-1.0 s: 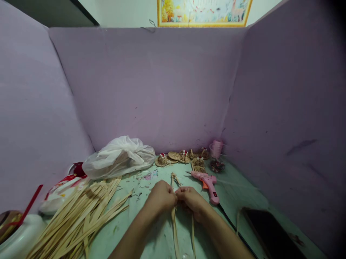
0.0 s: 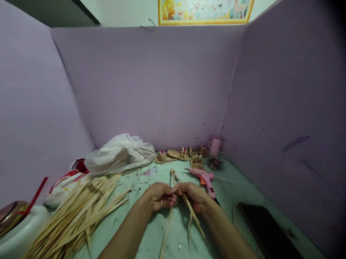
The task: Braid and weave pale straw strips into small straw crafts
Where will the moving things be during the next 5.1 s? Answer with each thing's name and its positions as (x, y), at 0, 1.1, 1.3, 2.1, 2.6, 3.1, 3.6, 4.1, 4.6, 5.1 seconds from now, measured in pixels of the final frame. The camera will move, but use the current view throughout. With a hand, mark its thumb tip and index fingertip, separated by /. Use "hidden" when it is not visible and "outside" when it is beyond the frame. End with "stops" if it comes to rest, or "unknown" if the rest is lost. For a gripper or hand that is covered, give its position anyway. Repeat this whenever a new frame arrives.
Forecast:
pale straw braid with loose strands: (175, 190) (174, 193) (173, 193) (170, 193) (170, 195) (169, 195) (171, 196) (173, 197) (170, 196) (169, 194)
left hand: (175, 191)/(179, 193) (173, 198)/(173, 198) (172, 193)/(171, 197) (171, 196)/(167, 197) (171, 199)/(167, 199) stops
right hand: (175, 189)/(178, 193) (180, 197)/(179, 198) (176, 197)/(175, 199) (181, 182)/(178, 179) (192, 191)/(190, 193) (197, 172)/(201, 182) (182, 142)/(182, 142) (191, 149)/(193, 150) unknown

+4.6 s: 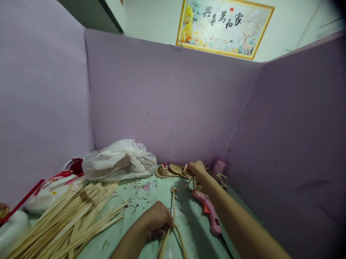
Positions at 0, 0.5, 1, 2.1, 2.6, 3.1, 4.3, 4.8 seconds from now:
left hand: (173, 226)/(172, 225) (173, 226)/(170, 225) (173, 225)/(170, 224) (174, 224)/(171, 224) (176, 225)/(173, 226) (172, 223)/(171, 223) (203, 258)/(204, 258) (181, 225)/(183, 233)

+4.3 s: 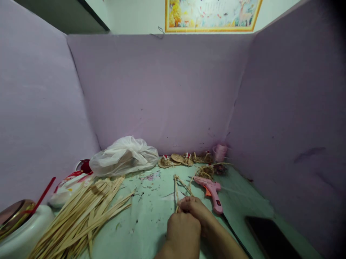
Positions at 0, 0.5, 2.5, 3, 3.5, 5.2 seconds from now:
left hand: (202, 229)/(204, 230) (182, 205)/(184, 210) (175, 215)/(173, 212) (175, 201)/(177, 206) (179, 214)/(178, 212) (187, 229)/(185, 227)

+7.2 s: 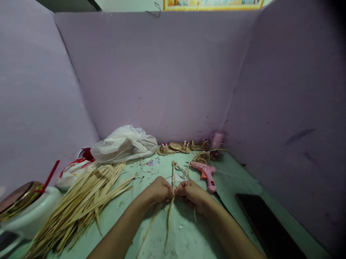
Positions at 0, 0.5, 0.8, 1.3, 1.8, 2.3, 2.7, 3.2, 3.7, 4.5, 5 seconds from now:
pale straw braid with loose strands: (174, 191) (174, 183) (174, 190) (174, 191) (175, 191) (175, 190) (174, 192) (173, 193) (173, 188) (176, 193) (175, 194)
left hand: (172, 196)/(172, 199) (181, 200)/(179, 205) (173, 190)/(176, 188) (179, 193)/(176, 198) (174, 194)/(172, 197) (175, 195)/(174, 196) (173, 197)/(175, 198) (171, 199)/(172, 201) (185, 210)/(186, 209) (177, 198)/(173, 200) (176, 197)/(175, 199)
right hand: (176, 193)/(178, 193) (176, 194)/(177, 192) (175, 194)/(177, 195) (173, 195)/(177, 195) (176, 197)/(177, 198) (176, 189)/(177, 191) (176, 195)/(179, 198) (174, 196)/(178, 199) (177, 197)/(178, 197) (179, 198)/(179, 200) (181, 186)/(183, 191)

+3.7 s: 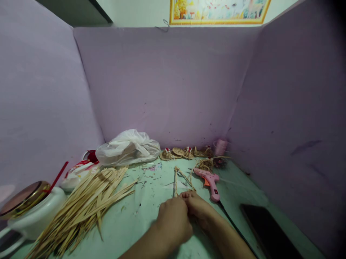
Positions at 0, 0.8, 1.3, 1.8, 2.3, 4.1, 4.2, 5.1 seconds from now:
pale straw braid with loose strands: (176, 194) (179, 200) (178, 200) (177, 201) (175, 200) (177, 202) (177, 202) (177, 198)
single pale straw strip: hidden hidden hidden hidden hidden hidden (112, 213) (174, 230)
left hand: (188, 218)/(189, 217) (179, 205)/(176, 207) (179, 204)/(177, 205) (176, 205)/(178, 208) (175, 206)/(176, 208) unknown
right hand: (179, 204)/(181, 204) (182, 205)/(182, 208) (184, 192)/(186, 198) (180, 201)/(181, 203) (175, 200)/(177, 203) (177, 203)/(178, 206) stops

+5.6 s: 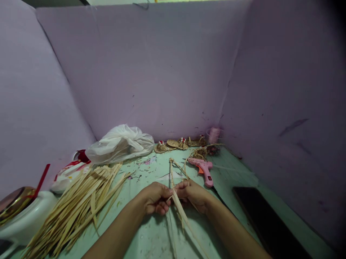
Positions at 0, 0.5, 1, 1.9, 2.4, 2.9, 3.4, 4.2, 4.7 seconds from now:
single pale straw strip: (185, 218) (185, 219) (181, 224) (193, 227) (186, 228) (206, 234) (192, 228) hidden hidden
left hand: (177, 193)/(172, 198) (178, 192)/(169, 196) (177, 194)/(167, 195) (174, 197)/(175, 202) (175, 199)/(174, 203) (172, 195)/(167, 196) (171, 199)/(171, 199) (182, 216)/(180, 216) (177, 197)/(178, 204)
right hand: (172, 195)/(174, 196) (171, 194)/(175, 197) (173, 197)/(176, 196) (178, 197)/(179, 199) (180, 199)/(182, 200) (175, 205)/(174, 209) (171, 194)/(170, 190) (171, 197)/(171, 195) (171, 198)/(176, 201)

